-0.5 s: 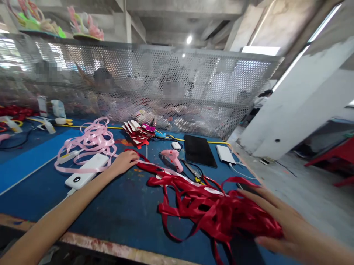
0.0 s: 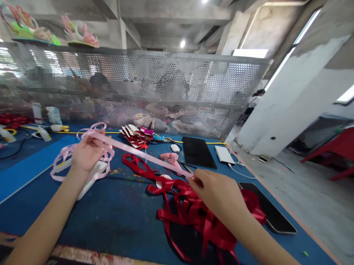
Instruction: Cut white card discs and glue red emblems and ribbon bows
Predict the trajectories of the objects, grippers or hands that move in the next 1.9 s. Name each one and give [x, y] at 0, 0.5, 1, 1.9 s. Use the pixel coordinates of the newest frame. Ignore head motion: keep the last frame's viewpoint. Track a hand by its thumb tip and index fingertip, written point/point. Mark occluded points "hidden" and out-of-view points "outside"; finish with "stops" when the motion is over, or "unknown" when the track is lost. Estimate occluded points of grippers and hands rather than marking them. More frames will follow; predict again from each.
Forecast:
tangled red satin ribbon: [202, 212] [202, 212] [203, 202] [205, 213]
left hand: [91, 136]/[93, 140] [116, 157]/[107, 151] [136, 172]/[136, 171] [127, 170]/[125, 171]
right hand: [196, 177]/[200, 183] [232, 179]/[232, 178] [194, 218]/[186, 204] [166, 185]/[165, 181]

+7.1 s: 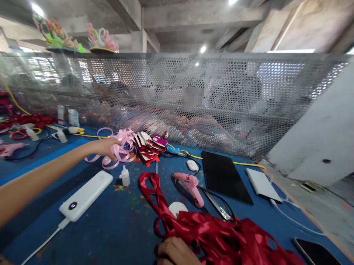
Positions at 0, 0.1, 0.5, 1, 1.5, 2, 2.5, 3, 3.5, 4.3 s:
small glue bottle with yellow label: [126, 177] [126, 177] [134, 185] [172, 233] [173, 248] [172, 250] [173, 264] outside [173, 251] [173, 259]
left hand: [116, 159]/[122, 146] [121, 172]/[128, 160] [136, 192]/[136, 183] [172, 241]/[175, 229] [171, 256]/[175, 243] [170, 258]/[175, 245] [168, 263]/[176, 259] outside outside/[179, 250] [171, 259]/[176, 256]

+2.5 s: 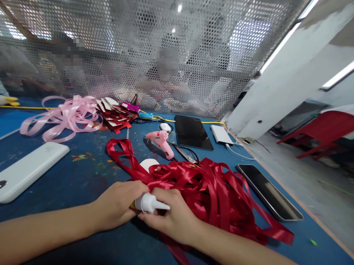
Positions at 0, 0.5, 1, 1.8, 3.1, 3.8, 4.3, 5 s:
small glue bottle with yellow label: [145, 203] [145, 204] [144, 193] [143, 197] [145, 208] [146, 210] [140, 196] [140, 199]
left hand: [140, 204]/[147, 198] [140, 209]/[147, 203] [148, 204]/[150, 191] [142, 198]/[146, 195] [146, 216]/[147, 209] [146, 219]/[147, 211] [152, 208]/[145, 196] [148, 201]/[144, 196]
right hand: [141, 213]/[152, 212] [145, 216]/[154, 214] [143, 203]/[160, 211] [145, 207]/[141, 221] [153, 206]/[170, 217] [168, 196]/[178, 216] [149, 206]/[160, 210] [146, 212]/[152, 215]

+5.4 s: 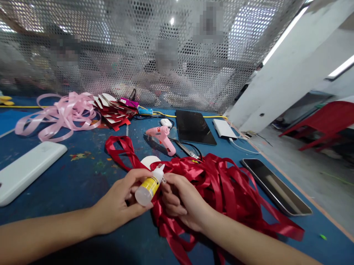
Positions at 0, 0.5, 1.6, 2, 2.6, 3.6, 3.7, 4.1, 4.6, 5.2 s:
small glue bottle with yellow label: [149, 186] [149, 188] [148, 198] [145, 197] [149, 197] [155, 179] [152, 186] [145, 201] [146, 199] [146, 206]
left hand: [150, 202]/[151, 175] [149, 209]/[152, 178] [148, 206]/[150, 193] [148, 206]/[149, 193] [155, 214]/[157, 189] [149, 186]/[152, 174] [152, 195]/[155, 176] [157, 213]/[148, 209] [159, 209]/[150, 207] [158, 220]/[154, 212]
right hand: [162, 176]/[167, 189] [162, 175]/[167, 188] [154, 205]/[166, 217] [156, 196]/[169, 209] [166, 170]/[180, 196] [172, 162]/[184, 183] [167, 168]/[182, 190] [161, 180]/[175, 207] [162, 173]/[174, 201] [145, 208]/[173, 215]

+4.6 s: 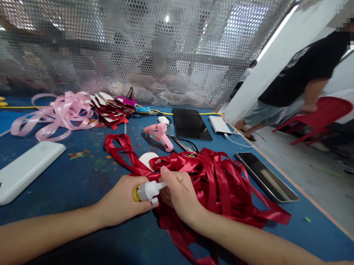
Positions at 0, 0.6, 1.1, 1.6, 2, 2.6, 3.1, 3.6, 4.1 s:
small glue bottle with yellow label: [145, 191] [146, 197] [143, 181] [146, 181] [145, 182] [144, 183] [143, 182] [144, 192] [145, 194]
left hand: [158, 201]/[149, 199] [158, 210]/[154, 204] [152, 186]/[149, 179] [152, 186]/[151, 179] [154, 189]/[153, 182] [154, 191]/[152, 183] [154, 190]/[152, 181] [150, 191]/[150, 191] [155, 200]/[155, 192]
right hand: [160, 166]/[172, 192] [145, 198]/[172, 204] [163, 176]/[161, 175] [167, 173]/[164, 176] [171, 172]/[166, 176] [174, 176]/[169, 181] [174, 176]/[169, 184] [154, 205]/[163, 192] [156, 200]/[160, 189]

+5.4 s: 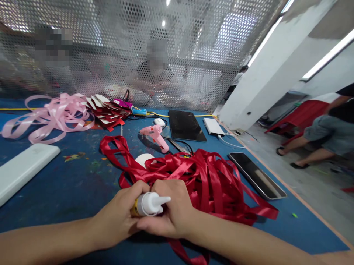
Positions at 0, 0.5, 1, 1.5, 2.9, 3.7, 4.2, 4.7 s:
small glue bottle with yellow label: [147, 205] [147, 210] [146, 191] [144, 187] [76, 127] [73, 129] stops
left hand: [152, 217]/[149, 205] [160, 232]/[162, 210] [154, 202]/[151, 191] [148, 190]/[152, 188] [86, 123]/[78, 127] [137, 172]/[144, 149] [141, 192]/[154, 186] [136, 180]/[143, 187]
right hand: [139, 234]/[152, 203] [138, 234]/[147, 211] [136, 200]/[160, 190] [145, 180]/[154, 193] [148, 176]/[155, 185] [142, 199]/[146, 199] [141, 197]/[147, 199] [153, 222]/[155, 163]

